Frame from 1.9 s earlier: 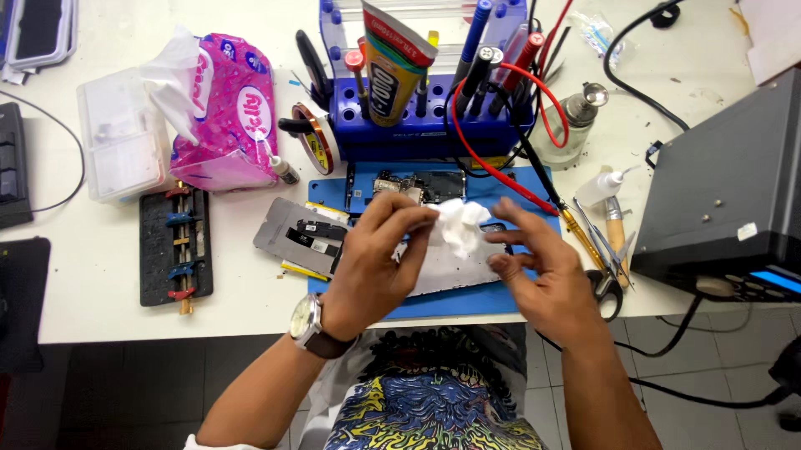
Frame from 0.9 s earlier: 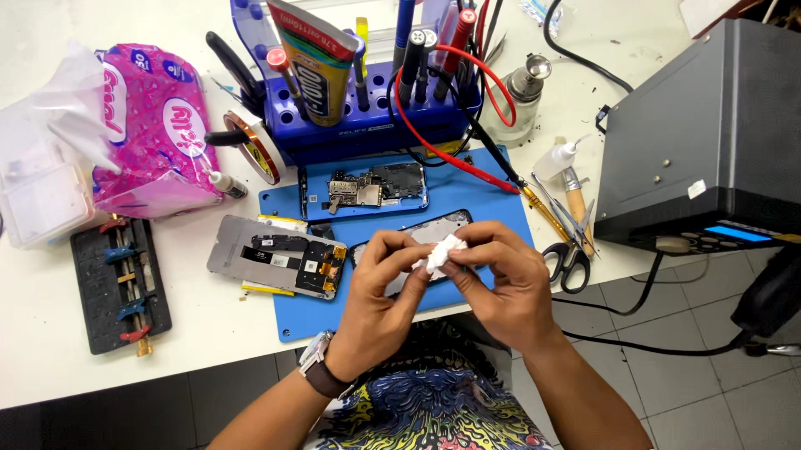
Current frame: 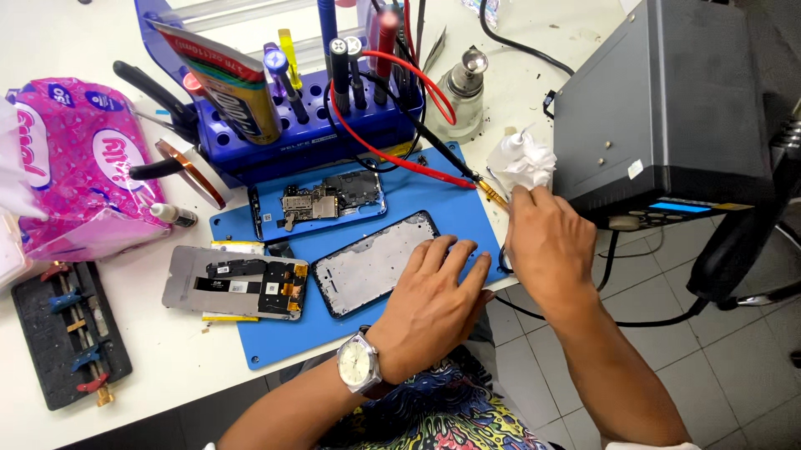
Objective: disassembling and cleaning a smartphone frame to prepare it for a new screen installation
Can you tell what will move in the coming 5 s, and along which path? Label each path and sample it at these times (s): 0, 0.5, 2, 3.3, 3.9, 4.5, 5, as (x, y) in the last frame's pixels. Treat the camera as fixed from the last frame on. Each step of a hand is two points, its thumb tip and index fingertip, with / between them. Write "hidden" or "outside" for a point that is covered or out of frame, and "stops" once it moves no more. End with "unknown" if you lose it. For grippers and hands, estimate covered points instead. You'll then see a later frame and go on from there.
slim blue-grey scraper tool: (501, 209) (490, 205) (471, 280) (464, 282) stops
left hand: (486, 288)/(486, 257) (435, 296)/(419, 257) (422, 282)/(424, 246) stops
right hand: (512, 208)/(520, 202) (502, 221)/(499, 180) (450, 261)/(453, 252) (446, 263)/(446, 257) stops

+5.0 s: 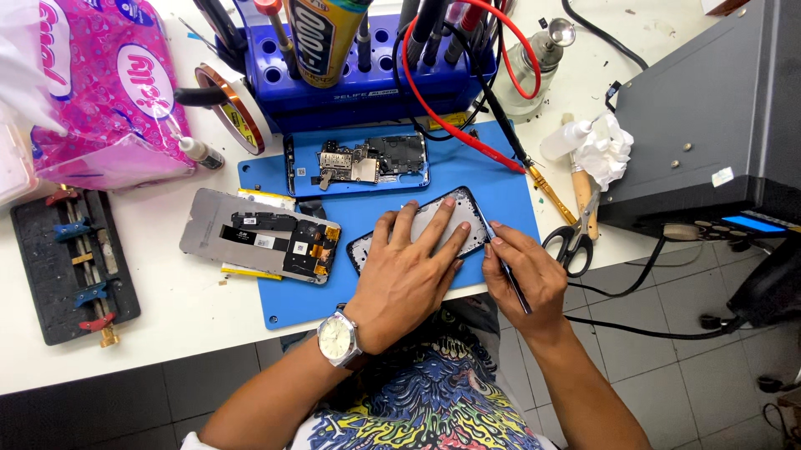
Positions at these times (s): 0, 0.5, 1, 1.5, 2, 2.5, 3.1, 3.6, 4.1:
slim blue-grey scraper tool: (508, 273) (501, 272) (512, 267) (505, 270) (505, 261) (511, 267) (510, 256) (521, 260) (521, 269)
right hand: (486, 248)/(487, 244) (482, 242)/(481, 238) (488, 244)/(492, 240) (483, 243)/(484, 239) (482, 236)/(484, 231) (486, 241)/(488, 239) (483, 231)/(484, 227) (492, 239)/(495, 234) (496, 246)/(493, 234)

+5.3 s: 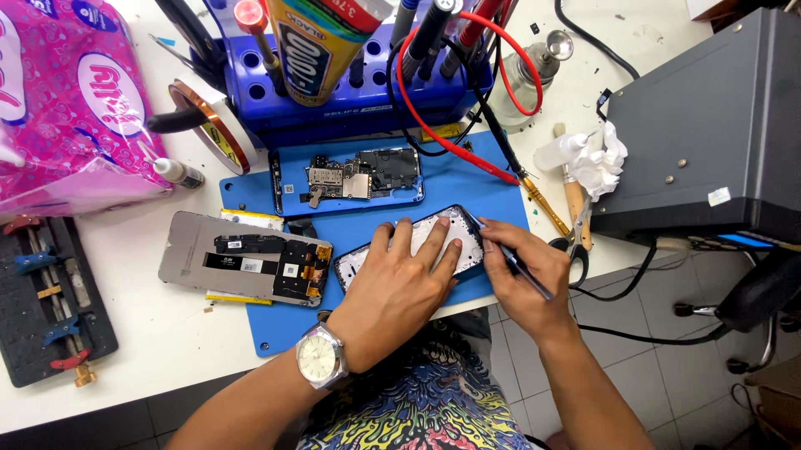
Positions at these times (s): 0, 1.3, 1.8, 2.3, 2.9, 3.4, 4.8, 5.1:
black phone frame with silver plate: (409, 252) (423, 271) (416, 269) (410, 274) (409, 281) stops
slim blue-grey scraper tool: (517, 264) (566, 232) (569, 224) (546, 220) (531, 206) (515, 191) (517, 192) (524, 197)
left hand: (453, 276)/(457, 236) (447, 310)/(471, 281) (444, 303)/(465, 274) (431, 310)/(455, 283) (431, 319)/(461, 277) (473, 258)/(479, 232) (500, 246)/(491, 222) (494, 240)/(491, 232)
right hand: (487, 241)/(483, 230) (561, 212)/(542, 226) (558, 210)/(542, 218) (527, 217)/(525, 221) (493, 214)/(506, 215) (489, 211)/(499, 204) (490, 198)/(508, 186) (502, 201)/(503, 175)

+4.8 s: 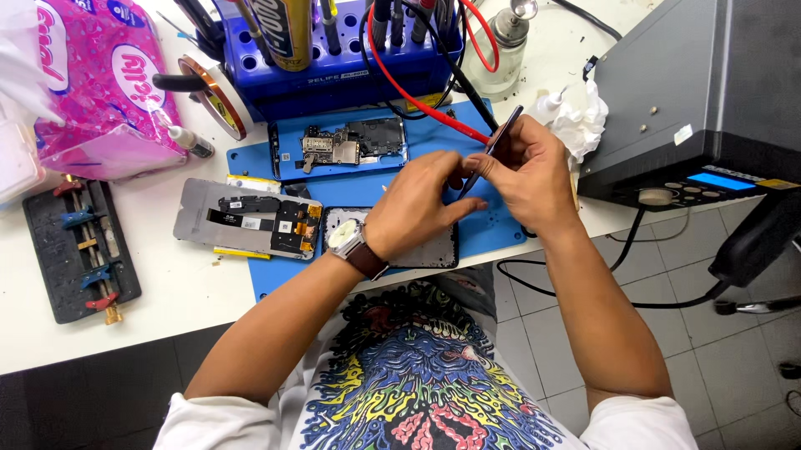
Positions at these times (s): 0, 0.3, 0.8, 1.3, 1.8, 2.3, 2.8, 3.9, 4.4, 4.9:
slim blue-grey scraper tool: (493, 149) (498, 150) (489, 151) (481, 148) (482, 159) (481, 160) (480, 152) (496, 173) (500, 178) (527, 163)
left hand: (477, 199)/(469, 178) (473, 195)/(470, 188) (466, 197)/(463, 185) (462, 194)/(459, 186) (443, 263)/(423, 232) (434, 274)/(435, 246) (432, 276)/(435, 247) (425, 227)/(421, 238) (421, 236)/(417, 250) (401, 192)/(409, 182)
right hand: (467, 155)/(485, 144) (476, 155)/(477, 131) (466, 149)/(482, 142) (467, 164)/(469, 134) (459, 158)/(469, 151) (464, 170)/(467, 156) (460, 169)/(463, 154) (495, 166)/(492, 171) (498, 175)/(496, 175) (532, 156)/(529, 157)

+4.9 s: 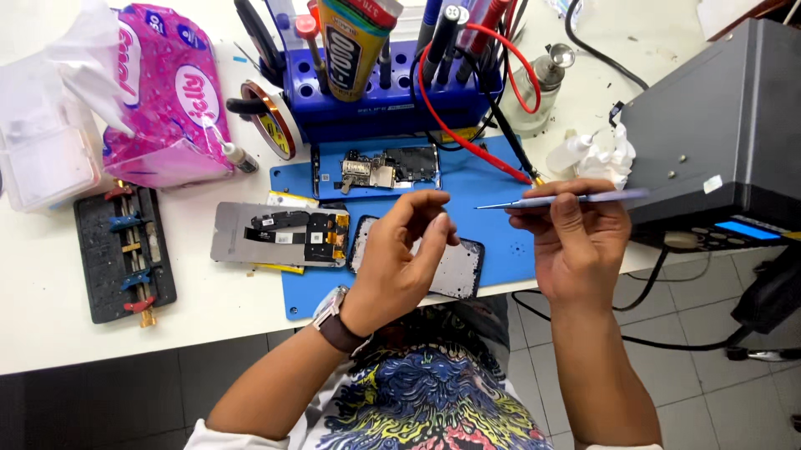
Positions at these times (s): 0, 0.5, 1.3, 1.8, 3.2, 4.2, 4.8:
slim blue-grey scraper tool: (561, 201) (474, 221) (479, 237) (477, 239) (478, 231) (481, 234) (561, 227)
left hand: (441, 222)/(449, 213) (447, 190)/(463, 186) (463, 180)/(485, 185) (467, 179)/(486, 179) (468, 205)/(469, 204) (483, 203)/(487, 206) (555, 232)/(571, 228)
right hand: (566, 196)/(562, 195) (502, 247)/(489, 228) (468, 224)/(454, 219) (469, 230)/(455, 221) (482, 228)/(470, 225) (482, 243)/(491, 232) (571, 250)/(596, 231)

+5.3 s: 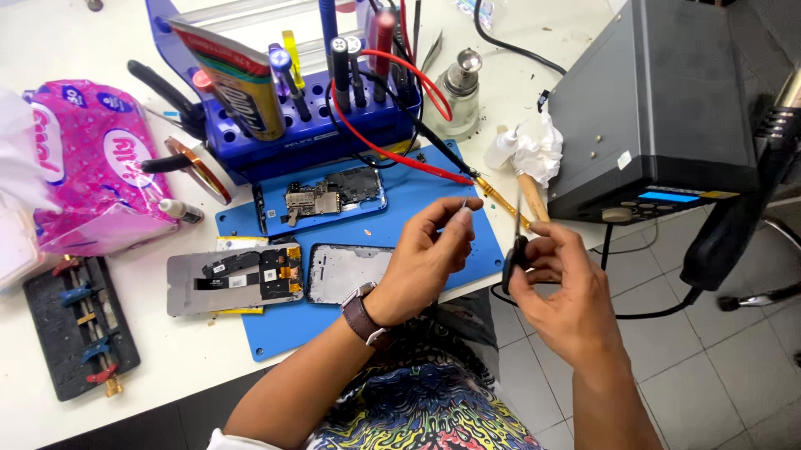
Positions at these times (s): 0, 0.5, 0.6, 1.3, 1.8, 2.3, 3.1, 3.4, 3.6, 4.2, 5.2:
black-handled scissors: (516, 250) (431, 227) (434, 227) (430, 226) (430, 230) (435, 238) (402, 278) (399, 279) (399, 279) (404, 276) (449, 251)
left hand: (459, 214)/(483, 208) (424, 209)/(427, 214) (431, 217)/(430, 223) (432, 233)/(422, 244) (428, 235)/(414, 257) (399, 245)/(426, 233) (393, 242)/(402, 271) (386, 239)/(396, 281) (387, 239)/(392, 287) (379, 235)/(413, 248) (386, 233)/(402, 221)
right hand: (520, 272)/(529, 231) (455, 257)/(505, 220) (449, 256)/(451, 228) (466, 224)/(456, 221) (436, 240)/(433, 190) (441, 221)/(438, 220) (409, 246)/(411, 255) (401, 243)/(405, 250) (401, 242)/(408, 250) (413, 237)/(416, 248) (440, 219)/(446, 205)

